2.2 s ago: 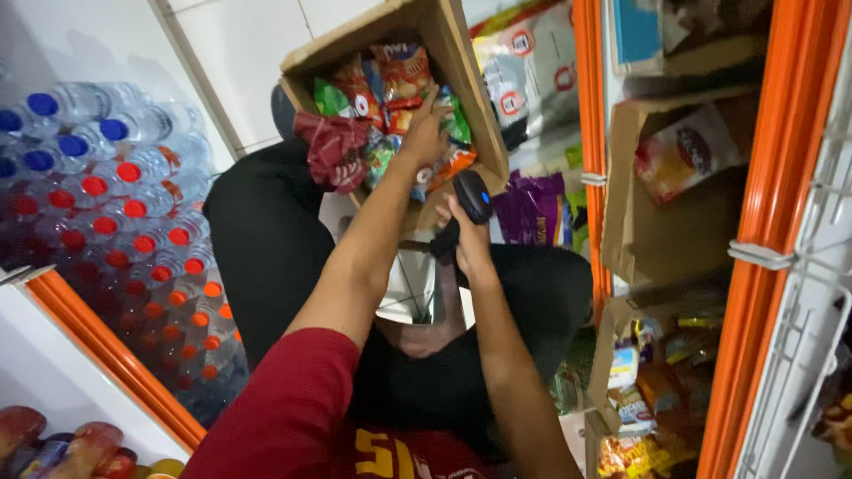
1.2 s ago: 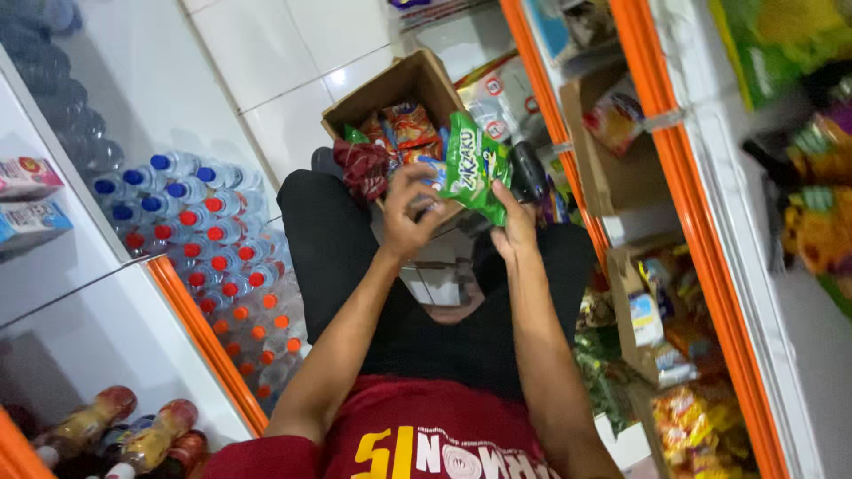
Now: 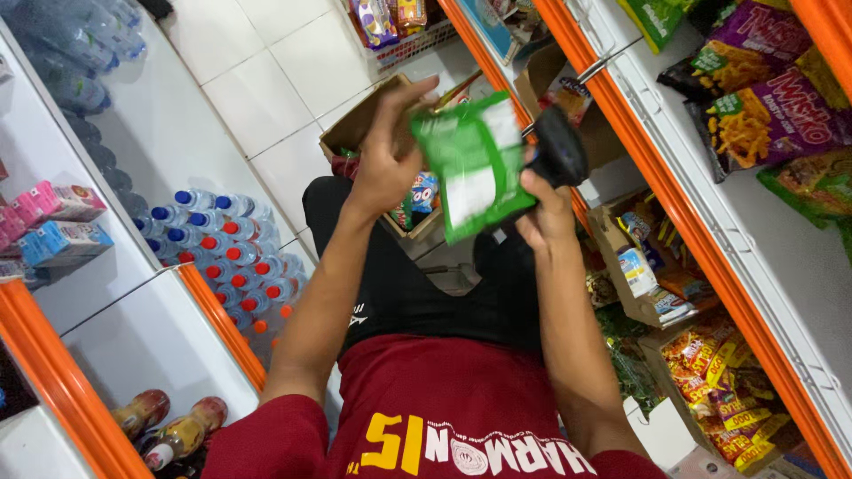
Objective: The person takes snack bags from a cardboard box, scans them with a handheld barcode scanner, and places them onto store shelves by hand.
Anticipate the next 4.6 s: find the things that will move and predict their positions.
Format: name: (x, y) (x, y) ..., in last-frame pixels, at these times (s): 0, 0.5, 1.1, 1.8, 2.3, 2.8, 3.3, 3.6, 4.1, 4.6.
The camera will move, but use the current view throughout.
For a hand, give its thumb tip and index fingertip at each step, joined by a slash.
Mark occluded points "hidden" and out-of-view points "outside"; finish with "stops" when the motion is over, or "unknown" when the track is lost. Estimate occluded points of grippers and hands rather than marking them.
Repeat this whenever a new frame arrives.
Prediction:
black handheld barcode scanner: (558, 149) (591, 130) (511, 193) (669, 180) (706, 238) outside outside outside outside outside
green Zakzaku snack bag: (473, 165) (489, 123) (488, 81) (575, 143) (644, 118) outside outside outside outside outside
left hand: (445, 154)/(437, 109) (470, 190)/(474, 114) (482, 158)/(478, 73) (546, 184)/(554, 158) (633, 168)/(635, 123) outside outside outside outside outside
right hand: (520, 179)/(522, 157) (536, 155)/(562, 131) (480, 214)/(485, 205) (601, 189)/(651, 154) (640, 218)/(685, 186) (806, 218)/outside outside outside outside (835, 173)/outside

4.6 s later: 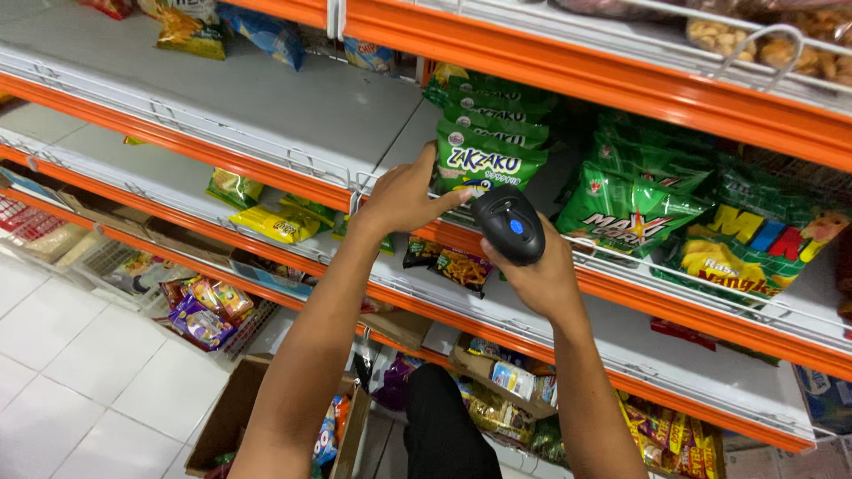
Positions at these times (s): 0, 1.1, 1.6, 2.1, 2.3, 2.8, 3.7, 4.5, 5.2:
black handheld barcode scanner: (509, 224) (366, 399) (369, 420) (368, 415) (370, 415) (371, 413) (373, 340) (388, 322) (364, 387)
green Zakzaku snack bag: hidden (240, 432) (240, 432) (240, 432) (242, 441) (238, 425) (277, 402) (279, 391) (281, 363)
crumpled dark red plastic bag: hidden (250, 428) (246, 470) (237, 456) (256, 460) stops
left hand: (469, 199)/(442, 146) (298, 445)/(283, 444) (291, 462)/(287, 460) (313, 449)/(296, 460) (289, 453)/(287, 449) (284, 450)/(282, 442) (319, 422)/(297, 390) (303, 396)/(296, 369) (298, 369)/(290, 346)
right hand: (481, 245)/(499, 217) (363, 421)/(364, 416) (365, 438)/(367, 433) (361, 432)/(367, 429) (363, 432)/(369, 429) (364, 428)/(366, 425) (356, 379)/(361, 351) (368, 351)/(370, 335) (358, 421)/(358, 400)

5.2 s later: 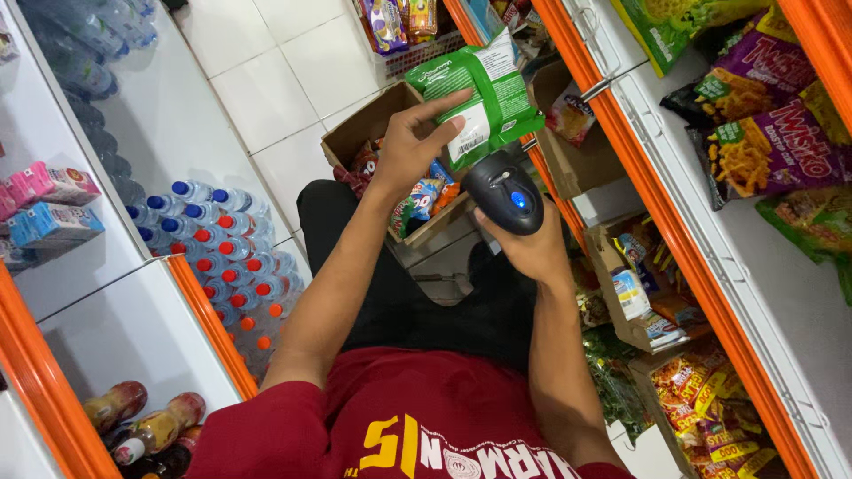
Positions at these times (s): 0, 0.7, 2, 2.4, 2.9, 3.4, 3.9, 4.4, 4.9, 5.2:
black handheld barcode scanner: (505, 192) (593, 171) (851, 135) outside outside outside (682, 143) (438, 199) (439, 220) (442, 219)
green Zakzaku snack bag: (475, 101) (515, 149) outside outside outside outside outside hidden hidden hidden
blue Oops chips bag: (425, 197) (425, 197) (425, 197) (425, 197) (425, 197) (425, 197) (425, 197) (425, 197) (425, 197) (411, 214)
left hand: (460, 126)/(465, 97) (495, 190)/(503, 150) outside outside outside outside (643, 11)/outside (385, 201)/(383, 196) (394, 214)/(388, 206) (403, 213)/(394, 204)
right hand: (479, 215)/(490, 198) (540, 188)/(570, 160) (757, 142)/(811, 99) (822, 143)/outside (812, 126)/(833, 115) (790, 108)/outside (631, 137)/(703, 93) (424, 213)/(432, 205) (428, 226)/(430, 225) (430, 225)/(432, 223)

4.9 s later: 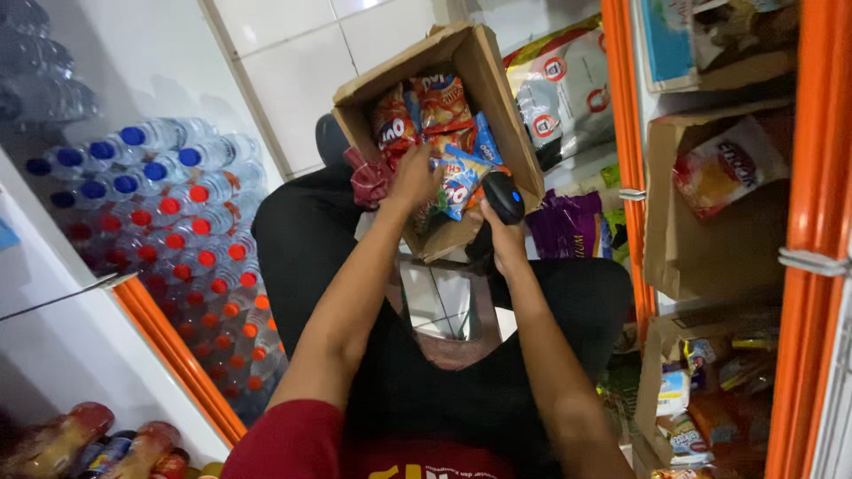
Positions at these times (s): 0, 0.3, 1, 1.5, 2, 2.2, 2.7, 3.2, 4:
black handheld barcode scanner: (501, 198) (505, 197) (519, 202) (555, 212) (602, 293) (623, 286) (703, 409) (714, 426) (807, 467)
blue Oops chips bag: (461, 180) (465, 171) (476, 172) (495, 201) (523, 320) (545, 329) outside outside outside
left hand: (443, 168)/(437, 153) (453, 162)/(444, 142) (461, 179)/(457, 176) (459, 191)/(467, 186) (454, 238)/(481, 234) (508, 304)/(510, 263) (564, 430)/(568, 365) (557, 459)/(567, 372) (459, 284)/(472, 246)
right hand: (483, 204)/(485, 198) (487, 202)/(488, 194) (502, 204)/(500, 199) (530, 217)/(539, 200) (536, 311)/(567, 284) (554, 306)/(585, 279) (597, 409)/(658, 368) (602, 418)/(670, 381) (734, 442)/(758, 422)

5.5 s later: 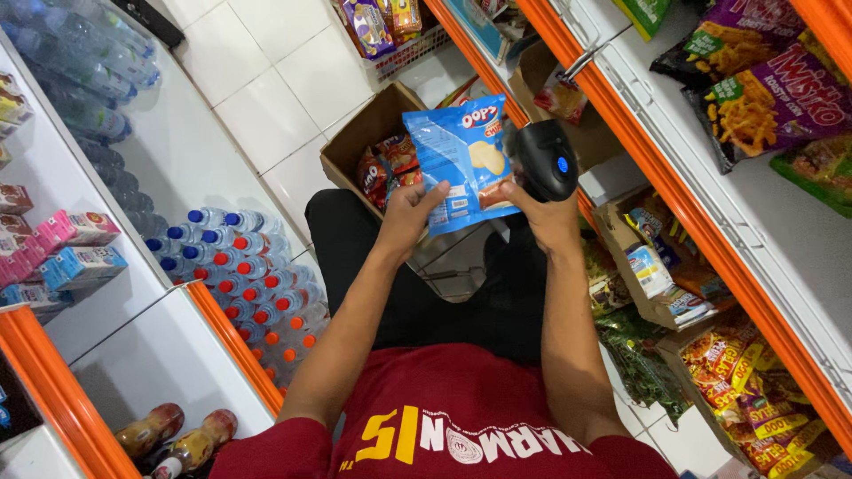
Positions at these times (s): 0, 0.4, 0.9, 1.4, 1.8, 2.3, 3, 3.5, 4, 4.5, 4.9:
black handheld barcode scanner: (545, 160) (540, 164) (534, 175) (499, 206) (490, 208) (580, 167) (565, 144) outside outside outside outside
blue Oops chips bag: (461, 162) (465, 170) (462, 182) (449, 116) (453, 121) (462, 140) (506, 93) outside outside outside outside
left hand: (445, 185)/(455, 196) (438, 188)/(451, 199) (444, 191)/(451, 197) (433, 133)/(444, 142) (439, 136)/(449, 146) (444, 163)/(448, 167) (522, 153)/(499, 88) outside outside outside outside
right hand: (504, 188)/(521, 161) (500, 188)/(512, 166) (499, 198)/(509, 185) (477, 228)/(486, 224) (468, 228)/(477, 210) (539, 181)/(556, 174) (521, 157)/(539, 137) (599, 14)/outside outside outside outside

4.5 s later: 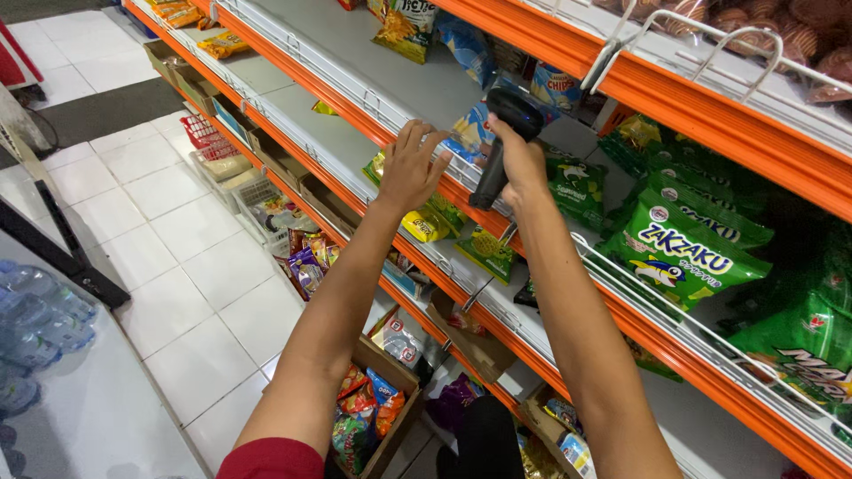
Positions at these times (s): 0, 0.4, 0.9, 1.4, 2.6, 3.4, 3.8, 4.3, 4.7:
black handheld barcode scanner: (510, 122) (504, 120) (446, 239) (387, 394) (405, 408) (416, 393) (420, 382) (408, 403) (446, 374)
blue Oops chips bag: (473, 133) (465, 129) (491, 124) hidden hidden hidden hidden hidden hidden
blue Oops chips bag: (381, 387) (381, 387) (381, 387) (381, 387) (381, 387) (362, 377) (369, 392) (361, 385) (380, 365)
left hand: (450, 154)/(447, 136) (449, 160)/(441, 139) (385, 262)/(378, 239) (355, 418)/(342, 407) (374, 424)/(367, 412) (360, 388)/(351, 380) (371, 430)/(362, 417) (376, 426)/(358, 390) (371, 404)/(366, 372)
right hand: (492, 117)/(491, 118) (489, 114)/(490, 119) (425, 260)/(428, 234) (376, 406)/(374, 398) (396, 413)/(392, 417) (410, 396)/(402, 403) (412, 397)/(407, 393) (387, 426)/(392, 411) (416, 395)/(428, 375)

